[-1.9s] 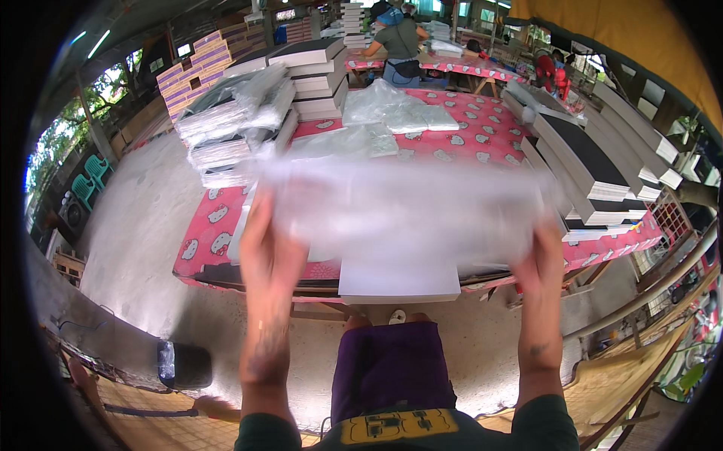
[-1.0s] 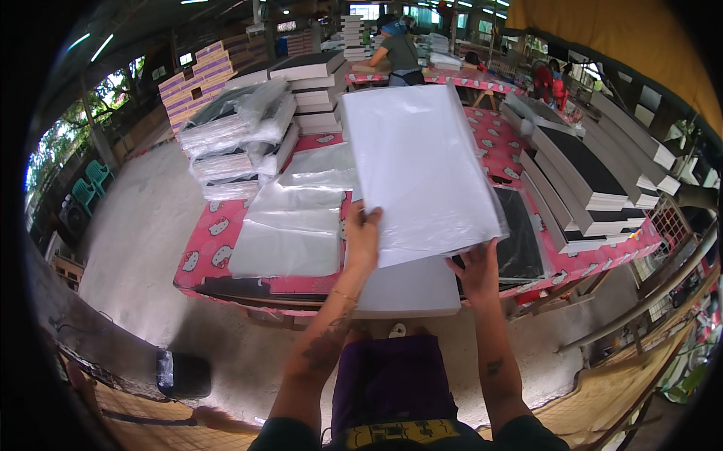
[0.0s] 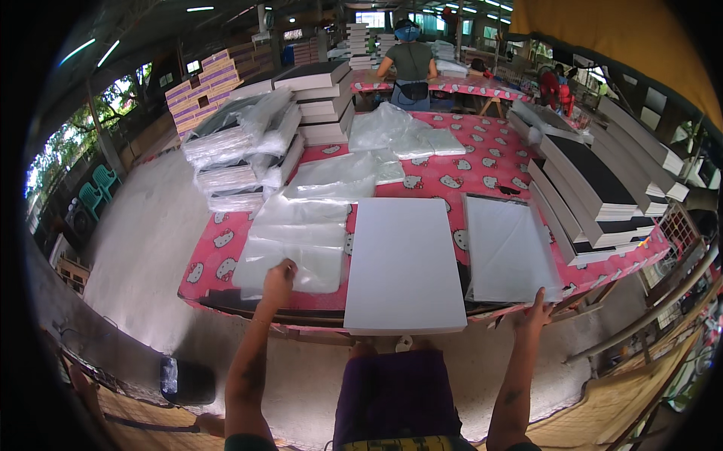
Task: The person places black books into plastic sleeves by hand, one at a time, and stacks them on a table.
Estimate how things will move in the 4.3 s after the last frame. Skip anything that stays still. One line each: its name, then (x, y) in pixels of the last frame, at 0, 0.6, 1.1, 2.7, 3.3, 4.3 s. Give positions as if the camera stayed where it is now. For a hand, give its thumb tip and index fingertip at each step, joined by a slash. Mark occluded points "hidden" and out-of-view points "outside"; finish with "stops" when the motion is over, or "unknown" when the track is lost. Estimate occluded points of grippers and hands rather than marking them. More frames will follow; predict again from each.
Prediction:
clear plastic sleeve: (294, 248) (385, 322) (503, 316) (435, 427) (433, 359) (375, 387)
clear plastic sleeve: hidden (332, 313) (266, 222) (296, 258) stops
left hand: (295, 267)/(292, 267) (385, 316)/(382, 318) (263, 257)/(257, 246) (424, 398)/(421, 369) (385, 379)/(417, 369) (357, 396)/(352, 383)
right hand: (544, 292)/(546, 295) (415, 327)/(408, 314) (543, 318)/(532, 302) (563, 396)/(562, 377) (480, 350)/(476, 341) (481, 369)/(467, 346)

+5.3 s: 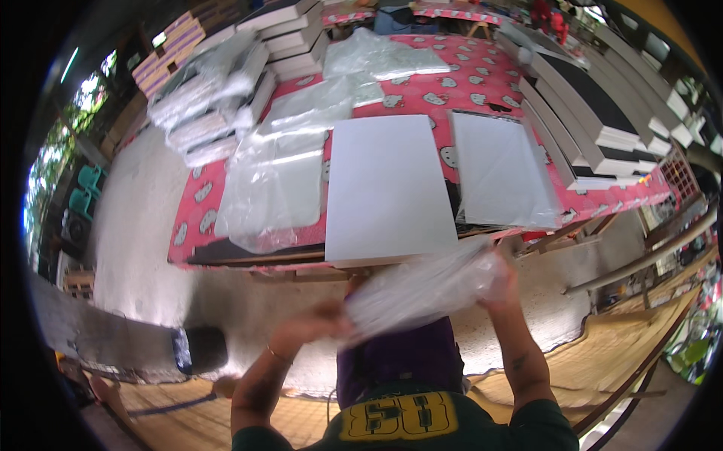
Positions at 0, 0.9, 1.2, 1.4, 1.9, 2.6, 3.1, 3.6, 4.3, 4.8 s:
thin black and white book: (387, 186) (389, 213) (380, 156) (360, 78) (372, 106) (513, 169) (505, 171) stops
clear plastic sleeve: (420, 291) (398, 280) (380, 190) (359, 86) (372, 109) (513, 171) (505, 173) stops
clear plastic sleeve: (269, 194) (269, 194) (269, 194) (269, 194) (269, 194) (269, 194) (271, 188) (378, 188) (384, 223) (396, 236)
left hand: (331, 311)/(345, 306) (313, 276)/(317, 257) (199, 192)/(224, 161) (251, 132)/(260, 117) (325, 140)/(323, 133) (356, 217)/(358, 215) (258, 187)/(259, 194) (360, 202)/(353, 200) (330, 206)/(327, 212) (352, 225)/(370, 187)
right hand: (495, 254)/(476, 242) (474, 271)/(473, 249) (561, 164)/(530, 121) (490, 103)/(472, 86) (435, 132)/(433, 131) (539, 200)/(544, 204) (521, 204)/(539, 207) (404, 202)/(397, 191) (422, 229)/(418, 204) (444, 226)/(440, 204)

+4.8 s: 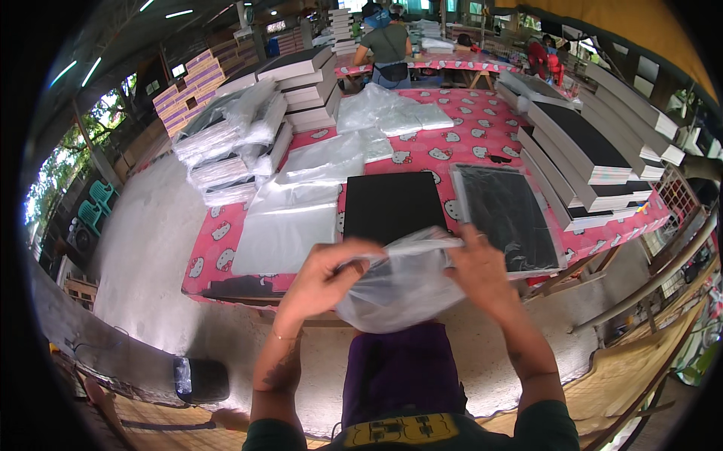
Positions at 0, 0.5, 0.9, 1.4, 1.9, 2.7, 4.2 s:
thin black and white book: (394, 214) (394, 214) (394, 214) (394, 214) (394, 214) (394, 283) (365, 173)
clear plastic sleeve: (401, 282) (376, 324) (414, 309) (396, 326) (430, 357) (406, 338) (359, 162)
left hand: (363, 271)/(379, 239) (332, 331)/(341, 322) (340, 294)/(356, 278) (329, 323)/(345, 313) (326, 370)/(337, 365) (300, 330)/(299, 300) (260, 148)/(267, 140)
right hand: (444, 273)/(440, 253) (484, 283)/(470, 275) (510, 314)/(488, 318) (484, 356)/(453, 344) (509, 338)/(493, 342) (493, 311)/(488, 277) (457, 89)/(443, 91)

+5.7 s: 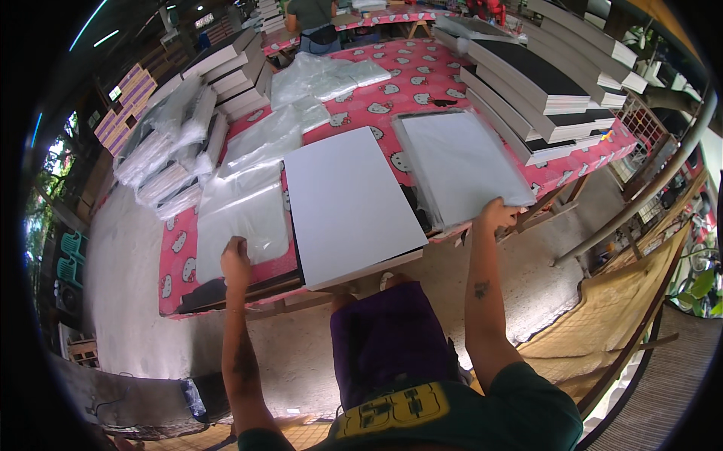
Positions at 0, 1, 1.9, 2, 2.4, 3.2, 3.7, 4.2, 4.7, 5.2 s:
thin black and white book: (350, 205) (350, 205) (350, 205) (350, 205) (350, 205) (350, 205) (350, 205) (342, 210) (328, 258) (321, 111)
clear plastic sleeve: (243, 223) (297, 263) (348, 274) (354, 272) (351, 274) (379, 315) (365, 308) (362, 280) (339, 294) (321, 115)
left hand: (246, 246)/(245, 245) (304, 227)/(304, 226) (350, 236)/(344, 241) (347, 239)/(339, 245) (298, 280)/(298, 272) (297, 322)/(313, 299) (294, 314)/(304, 303) (306, 291)/(299, 277) (220, 312)/(225, 277) (263, 194)/(266, 189)
right hand: (498, 196)/(516, 207) (371, 249)/(368, 234) (370, 257)/(368, 246) (380, 248)/(374, 241) (405, 235)/(394, 228) (445, 277)/(424, 284) (444, 284)/(427, 282) (430, 247)/(427, 235) (484, 219)/(459, 199) (406, 145)/(394, 143)

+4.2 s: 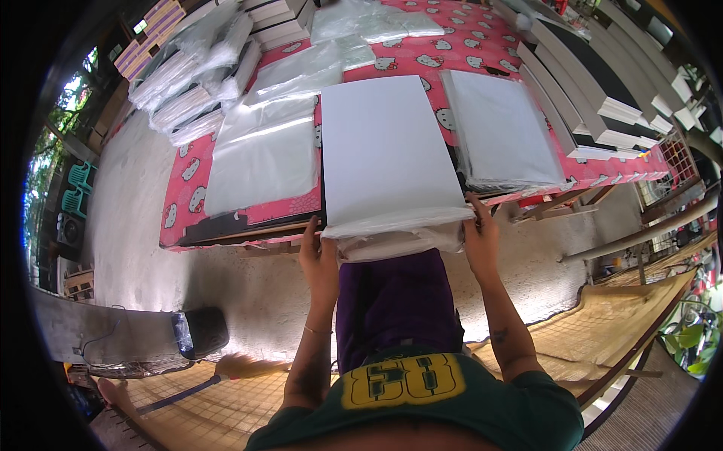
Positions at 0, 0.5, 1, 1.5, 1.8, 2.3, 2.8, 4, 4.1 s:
thin black and white book: (387, 154) (387, 208) (382, 46) (371, 54) (396, 15) (507, 116) (512, 125) stops
clear plastic sleeve: (395, 235) (358, 345) (377, 43) (373, 51) (406, 7) (513, 119) (551, 125) stops
clear plastic sleeve: hidden hidden hidden hidden hidden (259, 158) (267, 155) (387, 158) (387, 165)
left hand: (328, 236)/(323, 219) (233, 252)/(246, 210) (299, 123)/(303, 119) (324, 103)/(320, 95) (357, 79)/(355, 76) (273, 173)/(269, 170) (276, 143)/(282, 149) (321, 167)/(298, 175) (315, 174)/(295, 181)
right hand: (468, 214)/(467, 202) (548, 202)/(527, 174) (465, 103)/(452, 98) (460, 108)/(454, 104) (496, 95)/(496, 86) (545, 150)/(557, 152) (446, 179)/(431, 173) (469, 177)/(471, 157) (468, 186)/(472, 166)

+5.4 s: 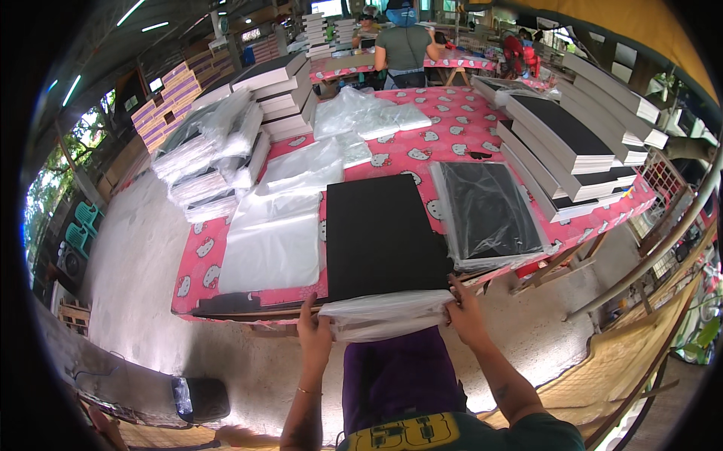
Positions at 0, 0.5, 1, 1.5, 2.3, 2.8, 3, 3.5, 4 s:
thin black and white book: (382, 237) (387, 288) (355, 166) (408, 159) (483, 214) stops
clear plastic sleeve: (386, 316) (390, 332) (353, 172) (408, 161) (483, 216) stops
clear plastic sleeve: hidden hidden hidden (266, 249) (272, 249) (347, 265) (377, 280) (387, 280) (392, 306)
left hand: (328, 315)/(324, 298) (278, 318)/(279, 292) (300, 256)/(305, 251) (375, 213)/(371, 207) (260, 261)/(260, 263) (356, 262)/(353, 263) (363, 259)/(362, 260) (366, 279)/(361, 280) (365, 307)/(370, 299)
right hand: (450, 300)/(450, 277) (505, 294)/(492, 264) (436, 225)/(430, 228) (468, 214)/(465, 206) (524, 241)/(526, 239) (397, 268)/(396, 255) (415, 271)/(416, 257) (423, 288)/(421, 268) (400, 337)/(389, 333)

